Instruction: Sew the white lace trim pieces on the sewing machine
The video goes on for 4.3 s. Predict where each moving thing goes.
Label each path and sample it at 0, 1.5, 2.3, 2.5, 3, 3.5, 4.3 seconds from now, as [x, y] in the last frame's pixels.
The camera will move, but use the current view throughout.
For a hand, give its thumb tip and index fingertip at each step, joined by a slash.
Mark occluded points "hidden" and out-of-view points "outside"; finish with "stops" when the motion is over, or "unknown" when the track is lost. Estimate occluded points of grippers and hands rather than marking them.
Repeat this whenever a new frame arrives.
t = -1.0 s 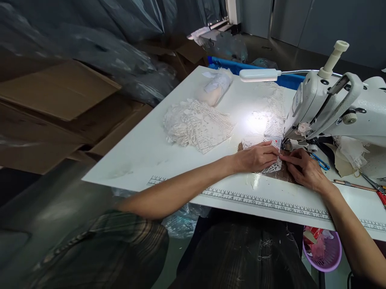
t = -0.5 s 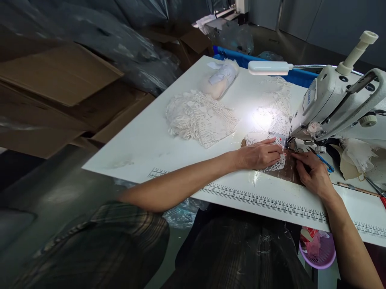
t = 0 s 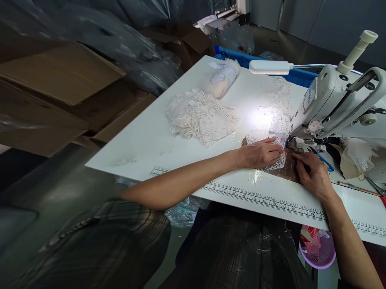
white lace trim piece: [271, 149] [271, 145] [271, 139] [271, 138] [272, 135] [272, 134] [272, 130]
left hand: [278, 156]/[278, 157] [282, 158]/[277, 153] [279, 150]/[285, 149] [280, 150]/[285, 148] [280, 150]/[286, 149] [279, 149]/[283, 149] [282, 145]/[284, 142]
right hand: [297, 161]/[288, 155] [290, 169]/[279, 160] [289, 166]/[280, 156] [288, 166]/[280, 156] [289, 164]/[280, 155] [290, 164]/[281, 155] [291, 158]/[284, 149]

